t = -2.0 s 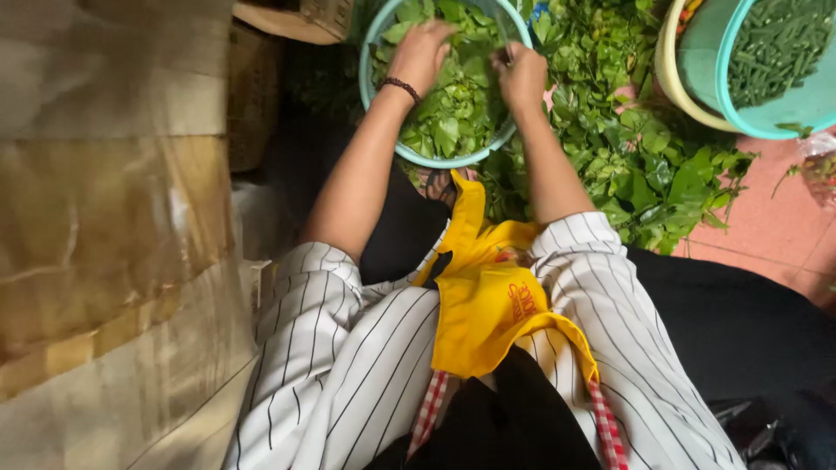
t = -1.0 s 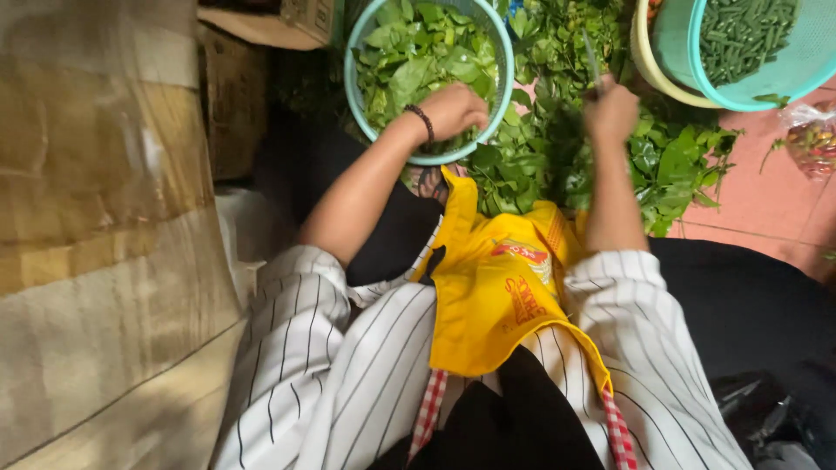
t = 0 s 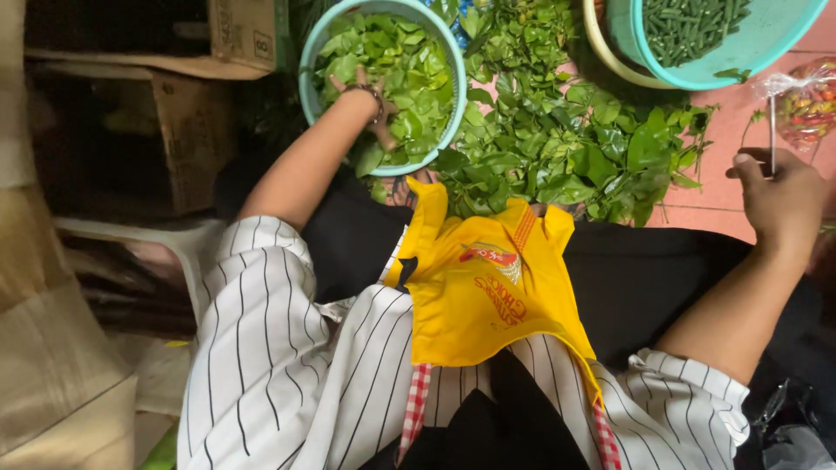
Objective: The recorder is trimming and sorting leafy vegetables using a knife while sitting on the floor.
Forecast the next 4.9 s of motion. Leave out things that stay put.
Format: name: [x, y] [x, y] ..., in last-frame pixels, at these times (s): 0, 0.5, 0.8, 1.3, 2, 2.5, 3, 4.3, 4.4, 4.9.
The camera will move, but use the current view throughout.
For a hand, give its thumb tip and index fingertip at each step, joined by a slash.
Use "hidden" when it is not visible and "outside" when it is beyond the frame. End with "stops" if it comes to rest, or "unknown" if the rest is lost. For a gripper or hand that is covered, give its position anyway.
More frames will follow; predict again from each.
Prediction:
white-handled knife: [772, 141] [785, 151] [764, 163] [726, 159] [700, 136] [586, 140] [564, 134] [551, 147] [544, 141] [581, 42]
left hand: [389, 155]/[399, 109] [445, 70]/[436, 78] [537, 30]/[536, 27] [515, 31]/[523, 15] [548, 84]/[555, 72] [570, 158]/[567, 154] [546, 142]/[539, 147] [544, 144]/[537, 159] [536, 162]/[537, 169] [518, 224]/[513, 218]
right hand: [743, 161]/[744, 161] [752, 167]/[755, 164] [738, 171]/[743, 164] [711, 173]/[720, 163] [669, 145]/[682, 134] [576, 142]/[585, 150] [558, 140]/[558, 138] [548, 143]/[555, 145] [545, 147]/[554, 140] [587, 25]/[591, 3]

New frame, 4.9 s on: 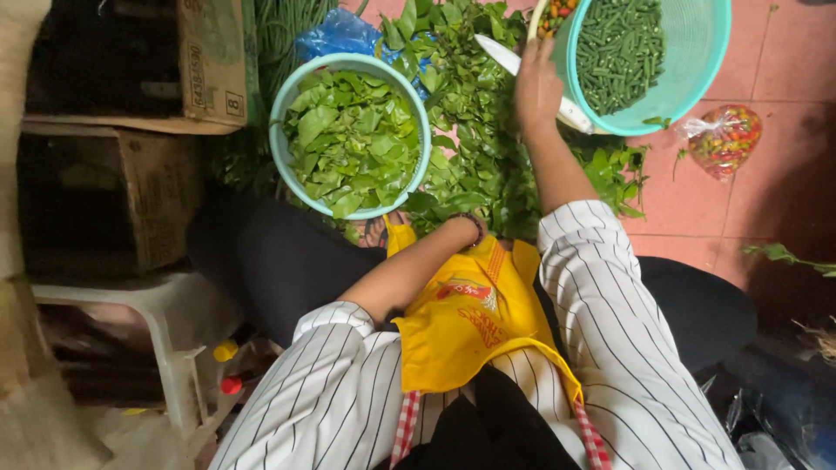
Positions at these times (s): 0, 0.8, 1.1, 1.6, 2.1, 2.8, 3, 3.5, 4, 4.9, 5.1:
white-handled knife: [529, 81] [540, 128] [538, 146] [533, 186] [577, 172] [551, 157] [543, 154] [544, 165] [530, 165] [502, 192] [499, 190]
handful of green leaves: hidden [505, 133] [489, 157] [503, 170] [516, 176] [501, 165] [504, 163] [498, 161] [493, 161] [489, 147] [485, 148]
left hand: [486, 248]/[481, 242] [491, 131]/[488, 123] [483, 135]/[472, 117] [515, 191]/[509, 140] [507, 192]/[526, 156] [494, 139]/[487, 131] [508, 148]/[506, 138] [502, 149]/[490, 139] [500, 152]/[480, 131] [492, 144]/[494, 137] [492, 142]/[492, 135]
right hand: [533, 66]/[535, 48] [511, 136]/[516, 126] [494, 179]/[503, 149] [510, 189]/[512, 169] [544, 168]/[545, 161] [515, 174]/[526, 170] [518, 173]/[526, 166] [524, 182]/[531, 177] [512, 191]/[519, 179] [488, 196]/[496, 189] [486, 197]/[492, 188]

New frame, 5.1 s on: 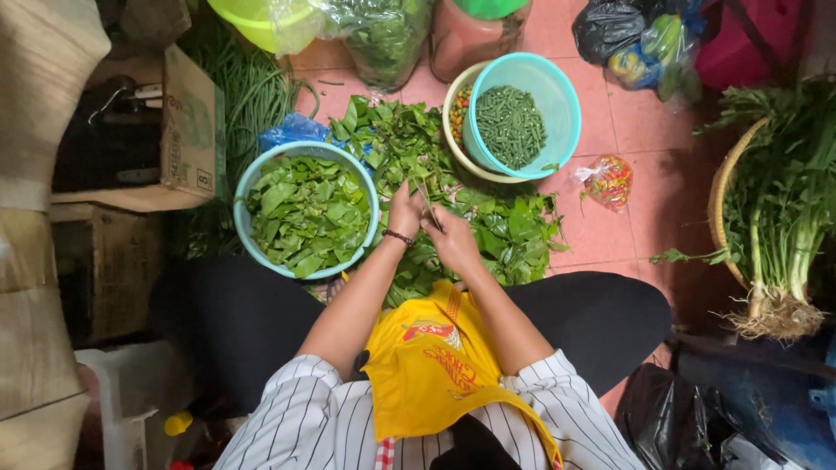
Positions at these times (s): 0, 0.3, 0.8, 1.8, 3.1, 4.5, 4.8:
white-handled knife: [432, 215] [423, 231] [504, 198] [565, 192] [558, 204] [521, 191] [487, 192]
handful of green leaves: [417, 189] [410, 190] [399, 197] [278, 176] hidden hidden hidden
green leafy sprig: hidden hidden hidden hidden hidden [418, 189] [442, 231]
left hand: [423, 189]/[423, 184] [410, 192]/[402, 184] [396, 173]/[414, 184] [275, 191]/[281, 179] [282, 193]/[282, 196] [409, 177]/[420, 175] [442, 215]/[448, 211]
right hand: [423, 222]/[426, 215] [411, 239]/[409, 231] [490, 216]/[503, 203] [550, 207]/[551, 199] [544, 210]/[544, 202] [516, 206]/[520, 195] [470, 203]/[473, 193]

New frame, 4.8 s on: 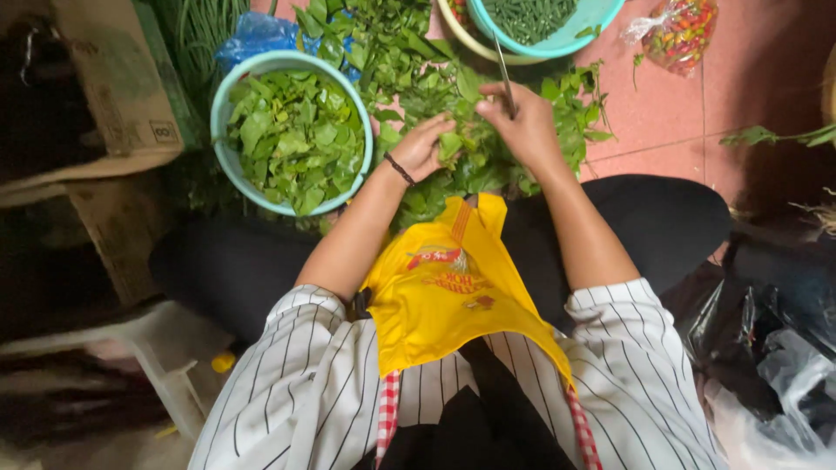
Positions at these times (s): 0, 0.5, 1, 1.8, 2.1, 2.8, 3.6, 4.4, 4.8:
white-handled knife: [507, 89] [577, 68] [485, 115] [629, 46] [536, 64] [341, 103] [357, 115] [396, 134] [409, 149]
green leafy sprig: [453, 141] [452, 141] [478, 157] [430, 168] [311, 135] hidden hidden hidden hidden
left hand: [452, 122]/[460, 115] [451, 128]/[471, 130] [474, 149]/[481, 156] [423, 149]/[438, 157] [300, 110]/[316, 114] [286, 116]/[269, 91] [334, 118]/[330, 118] [374, 131]/[371, 136] [376, 125]/[377, 129]
right hand: [483, 107]/[488, 91] [548, 72]/[552, 92] [473, 139]/[487, 133] [609, 55]/[614, 63] [397, 120]/[398, 101] [319, 118]/[323, 109] [340, 97]/[340, 112] [376, 138]/[379, 144] [399, 123]/[393, 134]

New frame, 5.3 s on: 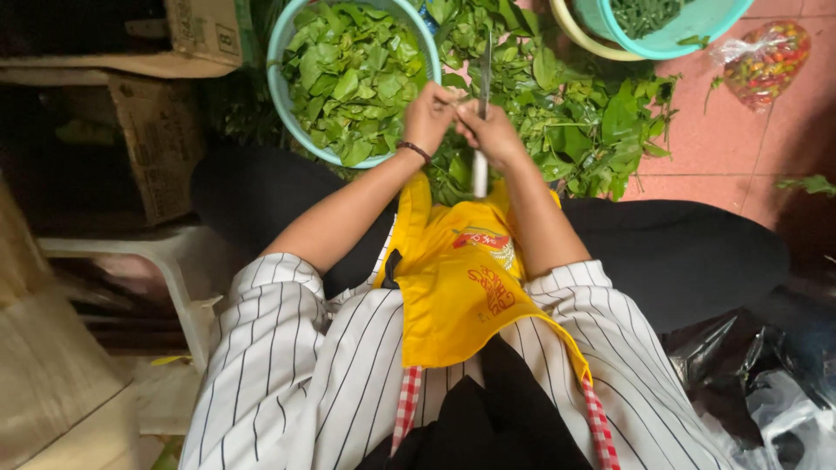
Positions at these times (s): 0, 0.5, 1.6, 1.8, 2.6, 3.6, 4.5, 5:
white-handled knife: [483, 111] [506, 105] [396, 7] [394, 10] [580, 63] [596, 61] [509, 93] [505, 93]
left hand: [454, 105]/[450, 99] [461, 120]/[462, 129] [368, 16]/[368, 23] [367, 20]/[364, 32] [482, 83]/[469, 83] [351, 71]/[331, 67] [365, 55]/[355, 48] [408, 64]/[406, 64]
right hand: [462, 108]/[458, 118] [477, 107]/[475, 119] [370, 19]/[375, 11] [367, 18]/[374, 14] [635, 1]/[611, 5] [589, 53]/[592, 43] [491, 95]/[491, 89] [486, 106]/[483, 89]

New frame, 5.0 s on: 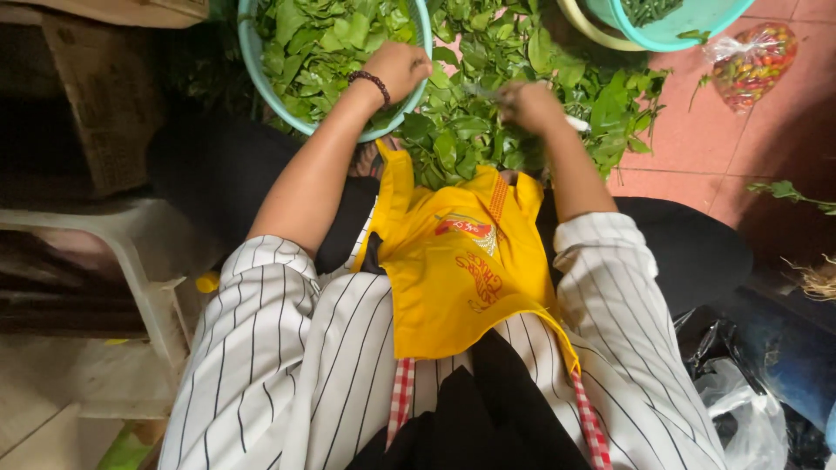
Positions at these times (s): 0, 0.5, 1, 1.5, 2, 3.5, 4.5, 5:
white-handled knife: [522, 104] [518, 66] [480, 101] [475, 92] [490, 122] [466, 105] [549, 110] [682, 123]
small green leaf: hidden [492, 74] [458, 83] [457, 82] hidden hidden hidden hidden
left hand: [429, 67]/[426, 66] [479, 82]/[482, 72] [452, 63]/[454, 71] [451, 62]/[451, 75] [365, 3]/[352, 8] [469, 70]/[483, 62] [495, 117]/[509, 127] [485, 105]/[482, 120]
right hand: [501, 115]/[500, 97] [489, 90]/[499, 84] [457, 102]/[452, 95] [460, 97]/[457, 109] [461, 119]/[456, 100] [461, 127]/[469, 99] [536, 97]/[527, 103] [697, 93]/[689, 106]

